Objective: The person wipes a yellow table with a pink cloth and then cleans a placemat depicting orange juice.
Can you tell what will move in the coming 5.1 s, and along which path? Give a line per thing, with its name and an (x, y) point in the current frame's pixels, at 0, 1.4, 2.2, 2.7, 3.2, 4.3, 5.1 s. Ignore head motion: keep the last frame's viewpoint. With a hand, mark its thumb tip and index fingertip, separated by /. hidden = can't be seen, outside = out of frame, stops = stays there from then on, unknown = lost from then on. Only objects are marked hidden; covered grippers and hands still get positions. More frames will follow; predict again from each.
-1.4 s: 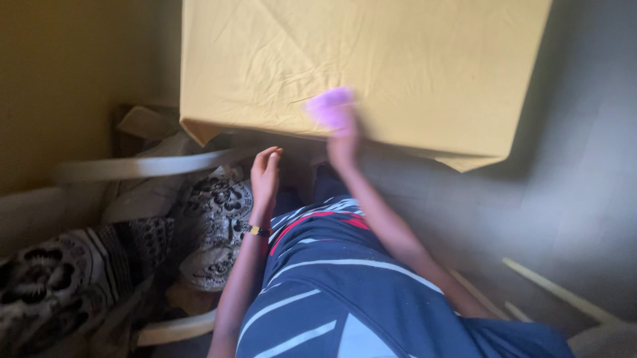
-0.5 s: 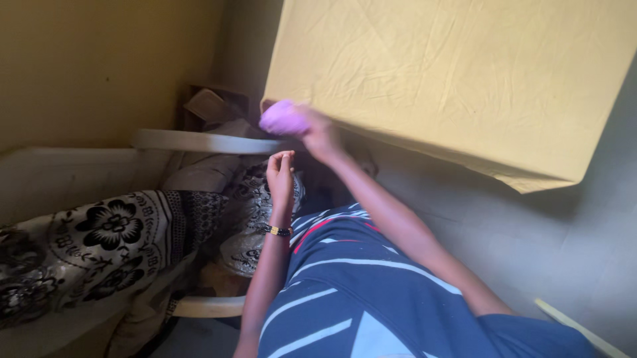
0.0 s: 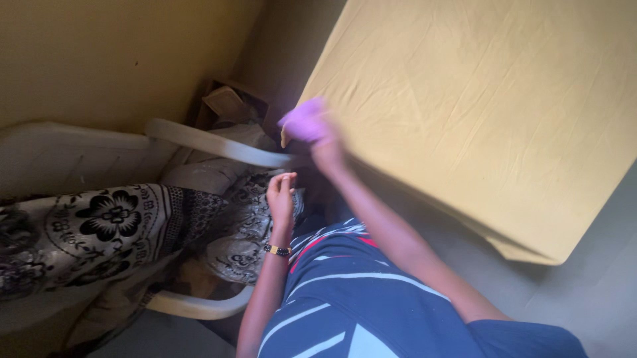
pink cloth: (306, 121) (362, 21) (537, 72) (491, 85) (324, 103) (531, 157) (523, 124)
left hand: (286, 177)/(290, 175) (324, 119)/(318, 112) (349, 102)/(348, 101) (356, 107)/(356, 104) (329, 125)/(329, 121) (337, 152)/(340, 150) (363, 124)/(363, 121)
right hand: (322, 140)/(322, 119) (354, 53)/(351, 32) (518, 76)/(538, 65) (476, 96)/(491, 82) (349, 113)/(348, 94) (506, 161)/(530, 152) (505, 134)/(525, 124)

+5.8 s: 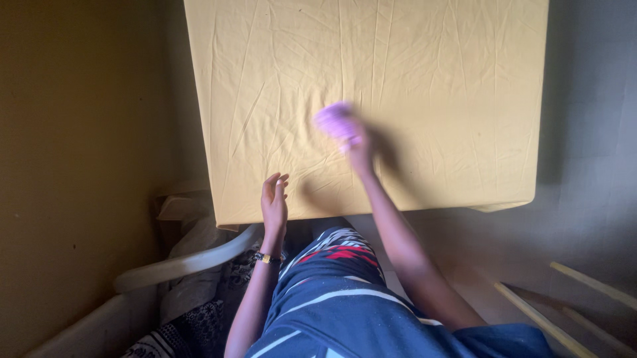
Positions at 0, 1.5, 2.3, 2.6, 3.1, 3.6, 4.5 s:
pink cloth: (336, 121) (333, 81) (239, 58) (219, 224) (240, 156) (298, 120) (264, 232)
left hand: (280, 180)/(280, 172) (257, 183)/(251, 173) (239, 222)/(233, 211) (217, 241)/(207, 243) (232, 247)/(221, 248) (252, 248)/(238, 247) (272, 252)/(254, 247)
right hand: (353, 135)/(356, 118) (333, 95)/(332, 77) (254, 81)/(238, 60) (242, 204)/(221, 209) (261, 161)/(244, 152) (303, 140)/(298, 124) (288, 229)/(276, 219)

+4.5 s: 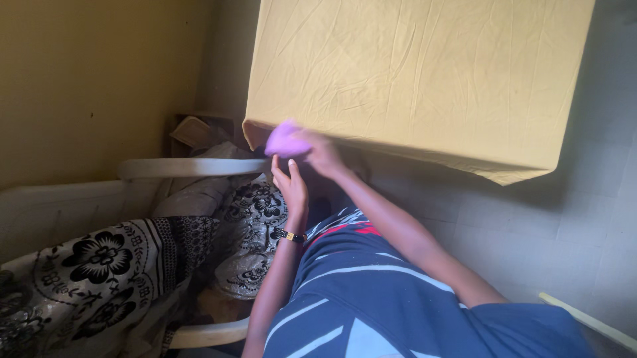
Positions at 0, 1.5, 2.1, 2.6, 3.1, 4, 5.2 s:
pink cloth: (288, 141) (542, 119) (591, 79) (569, 35) (503, 99) outside outside
left hand: (291, 161)/(273, 157) (445, 140)/(427, 123) (460, 96)/(440, 85) (503, 90)/(473, 82) (515, 104)/(489, 107) (513, 88)/(485, 98) (518, 5)/(490, 29)
right hand: (312, 146)/(303, 131) (542, 141)/(545, 124) (580, 103)/(592, 80) (577, 48)/(577, 31) (528, 74)/(522, 70) outside outside

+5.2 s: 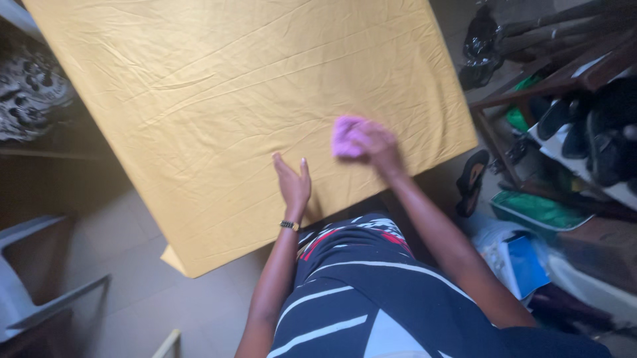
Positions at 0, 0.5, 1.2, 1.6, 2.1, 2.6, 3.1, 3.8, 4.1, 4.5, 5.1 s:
pink cloth: (350, 137) (342, 118) (359, 127) (495, 60) (436, 135) (386, 171) (489, 2) outside (386, 14) outside outside
left hand: (304, 161)/(276, 153) (357, 150)/(335, 145) (366, 160)/(340, 158) (376, 202)/(352, 203) (404, 211)/(382, 209) (414, 178)/(391, 186) (458, 112)/(438, 116) (427, 19)/(415, 25) (393, 44)/(374, 77) (388, 51)/(375, 75) (392, 4)/(380, 24)
right hand: (366, 145)/(359, 133) (359, 130)/(352, 119) (385, 128)/(376, 117) (496, 67)/(491, 57) (447, 141)/(438, 138) (403, 166)/(394, 168) (509, 0)/outside outside (404, 16)/(386, 13) outside outside

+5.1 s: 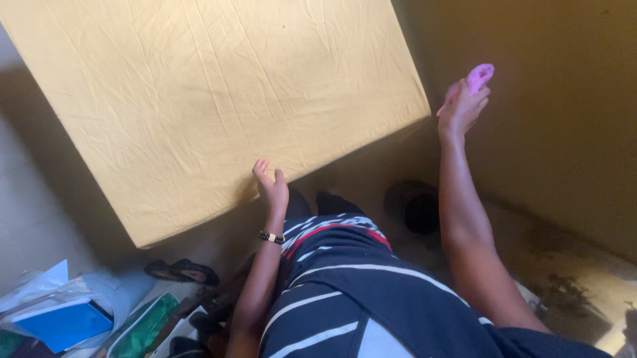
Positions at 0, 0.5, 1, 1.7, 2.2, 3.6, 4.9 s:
pink cloth: (475, 81) (317, 88) (222, 136) (202, 110) (202, 45) (201, 8) (209, 52)
left hand: (277, 169)/(262, 159) (254, 138)/(237, 141) (221, 126)/(200, 129) (209, 133)/(190, 137) (249, 116)/(239, 106) (262, 79)/(240, 65) (219, 113)/(204, 97)
right hand: (458, 79)/(463, 83) (328, 101)/(330, 102) (245, 140)/(238, 123) (221, 100)/(222, 84) (215, 53)/(214, 43) (216, 8)/outside (215, 63)/(213, 56)

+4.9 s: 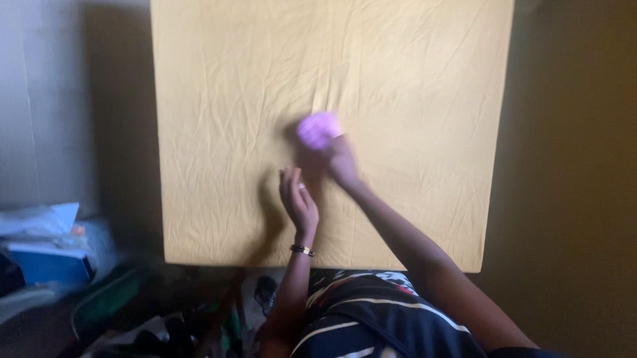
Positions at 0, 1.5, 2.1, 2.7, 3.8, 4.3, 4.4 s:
pink cloth: (318, 130) (340, 186) (311, 210) (224, 207) (191, 263) (285, 236) (320, 224)
left hand: (301, 185)/(296, 168) (255, 297)/(229, 295) (195, 290)/(173, 282) (141, 289)/(119, 283) (185, 255)/(200, 239) (280, 244)/(276, 222) (301, 238)/(297, 219)
right hand: (320, 144)/(320, 132) (347, 198)/(345, 193) (299, 221)/(301, 211) (235, 222)/(233, 218) (194, 283)/(179, 258) (285, 252)/(292, 231) (320, 240)/(320, 223)

